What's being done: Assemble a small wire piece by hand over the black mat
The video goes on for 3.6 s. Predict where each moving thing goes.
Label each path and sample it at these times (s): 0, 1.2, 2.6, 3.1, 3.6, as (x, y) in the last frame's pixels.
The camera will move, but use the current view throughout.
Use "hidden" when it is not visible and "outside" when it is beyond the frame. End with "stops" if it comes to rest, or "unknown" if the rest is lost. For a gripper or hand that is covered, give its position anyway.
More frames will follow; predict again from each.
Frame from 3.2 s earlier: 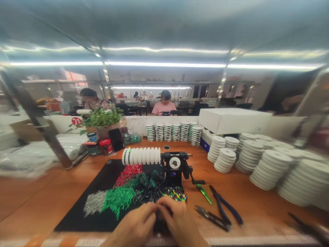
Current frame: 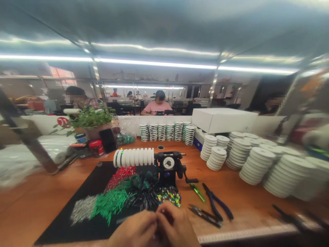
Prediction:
small wire piece with dark fittings: (157, 223) (159, 228) hidden (163, 233) (158, 230)

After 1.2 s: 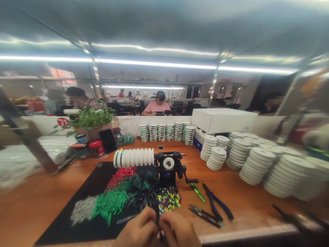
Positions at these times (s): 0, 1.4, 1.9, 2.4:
small wire piece with dark fittings: (159, 228) hidden (163, 234) (159, 231)

